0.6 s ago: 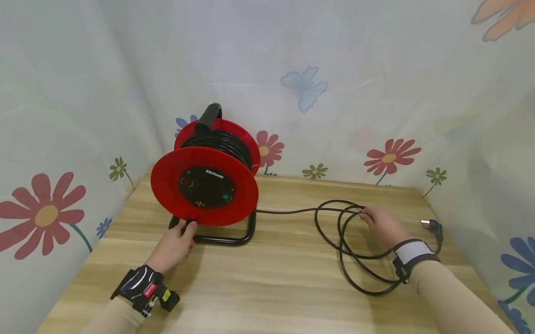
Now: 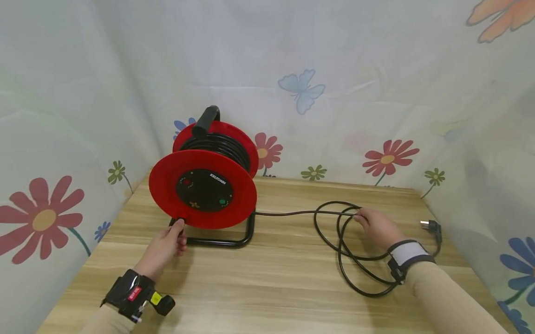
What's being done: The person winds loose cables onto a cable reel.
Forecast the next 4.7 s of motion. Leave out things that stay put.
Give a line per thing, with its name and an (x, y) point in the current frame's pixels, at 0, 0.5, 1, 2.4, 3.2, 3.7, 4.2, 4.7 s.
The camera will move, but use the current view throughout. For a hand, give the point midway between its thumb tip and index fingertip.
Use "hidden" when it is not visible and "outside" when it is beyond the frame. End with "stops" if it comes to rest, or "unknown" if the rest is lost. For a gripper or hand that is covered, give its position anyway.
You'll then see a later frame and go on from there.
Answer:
black power cable with plug: (341, 239) (340, 240) (338, 241) (370, 222) (347, 240) stops
left hand: (191, 226) (179, 217) (170, 207) (170, 181) (168, 180) (170, 180) (178, 173) (183, 171)
right hand: (356, 217) (345, 217) (333, 218) (309, 221) (373, 237) (380, 228) (371, 228) (365, 228)

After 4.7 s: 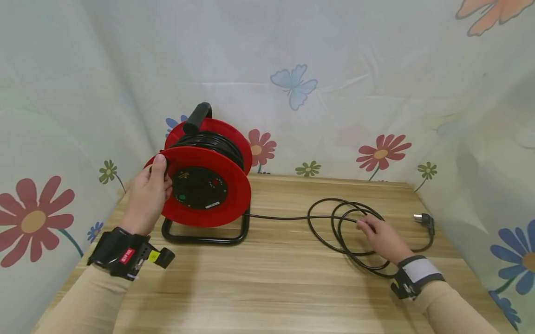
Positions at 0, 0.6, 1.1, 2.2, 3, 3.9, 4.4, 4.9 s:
black power cable with plug: (340, 236) (336, 236) (333, 236) (330, 235) (326, 234) (319, 236) (310, 236) (303, 236)
left hand: (175, 169) (187, 168) (198, 169) (212, 171) (220, 172) (238, 179) (247, 193) (251, 202)
right hand: (359, 223) (349, 222) (344, 223) (336, 223) (332, 224) (321, 223) (309, 221) (301, 220)

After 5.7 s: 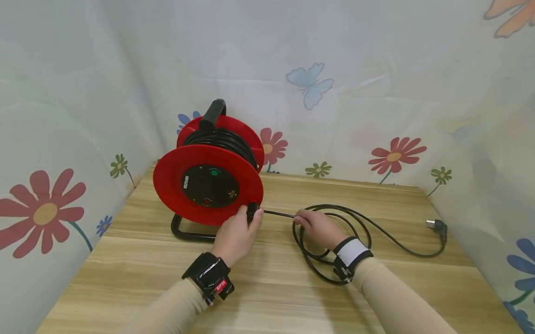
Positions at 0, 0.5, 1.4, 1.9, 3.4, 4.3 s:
black power cable with plug: (303, 237) (308, 237) (357, 233) (370, 240) (372, 245) (369, 245)
left hand: (261, 216) (262, 215) (262, 215) (263, 214) (257, 221) (250, 225)
right hand: (298, 219) (321, 220) (375, 209) (399, 233) (383, 227) (373, 229)

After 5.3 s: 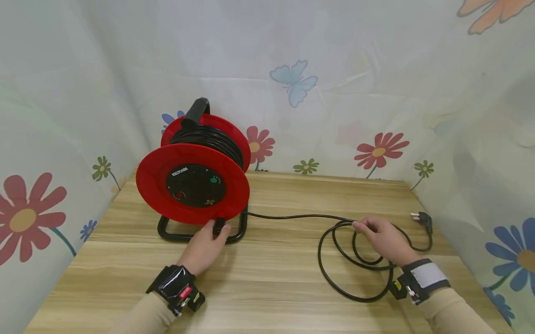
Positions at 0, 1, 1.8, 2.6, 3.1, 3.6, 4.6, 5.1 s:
black power cable with plug: (354, 241) (353, 242) (351, 243) (336, 243) (325, 239) (321, 243) (347, 225) (340, 224)
left hand: (231, 227) (214, 231) (203, 229) (192, 225) (178, 221) (170, 213) (156, 192) (160, 178)
right hand: (358, 227) (352, 227) (349, 228) (328, 223) (322, 224) (312, 225) (285, 226) (273, 225)

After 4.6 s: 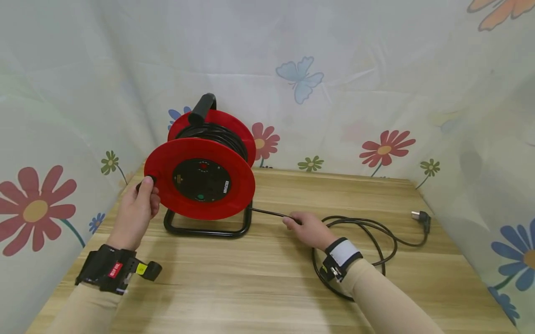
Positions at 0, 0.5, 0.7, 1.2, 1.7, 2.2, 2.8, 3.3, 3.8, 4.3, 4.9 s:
black power cable with plug: (351, 222) (345, 221) (341, 221) (329, 219) (300, 240) (329, 238) (356, 233) (353, 232) (352, 232) stops
left hand: (163, 186) (167, 172) (170, 168) (179, 162) (176, 164) (172, 163) (180, 162) (186, 160) (192, 160) (196, 159) (204, 160)
right hand: (290, 222) (278, 221) (273, 221) (262, 221) (292, 221) (339, 221) (387, 217) (380, 217) (374, 217) (372, 217) (367, 218)

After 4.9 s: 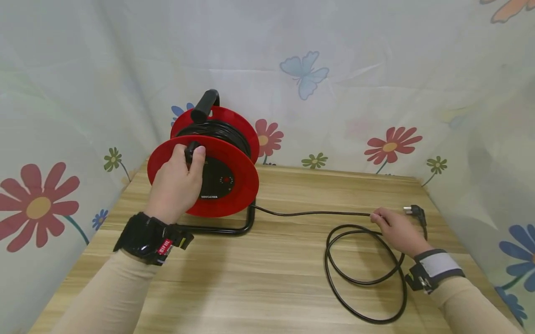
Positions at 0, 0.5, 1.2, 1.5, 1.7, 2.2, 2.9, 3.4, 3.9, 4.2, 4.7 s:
black power cable with plug: (353, 231) (352, 231) (350, 231) (349, 232) (348, 231) (347, 231) (340, 232) (338, 232) (331, 233) (330, 233) (320, 232)
left hand: (207, 157) (211, 159) (216, 160) (219, 161) (220, 162) (224, 164) (239, 170) (243, 174) (247, 179) (248, 181) (254, 192)
right hand: (372, 216) (368, 217) (364, 218) (362, 218) (362, 219) (358, 219) (349, 218) (345, 217) (338, 218) (336, 218) (326, 217)

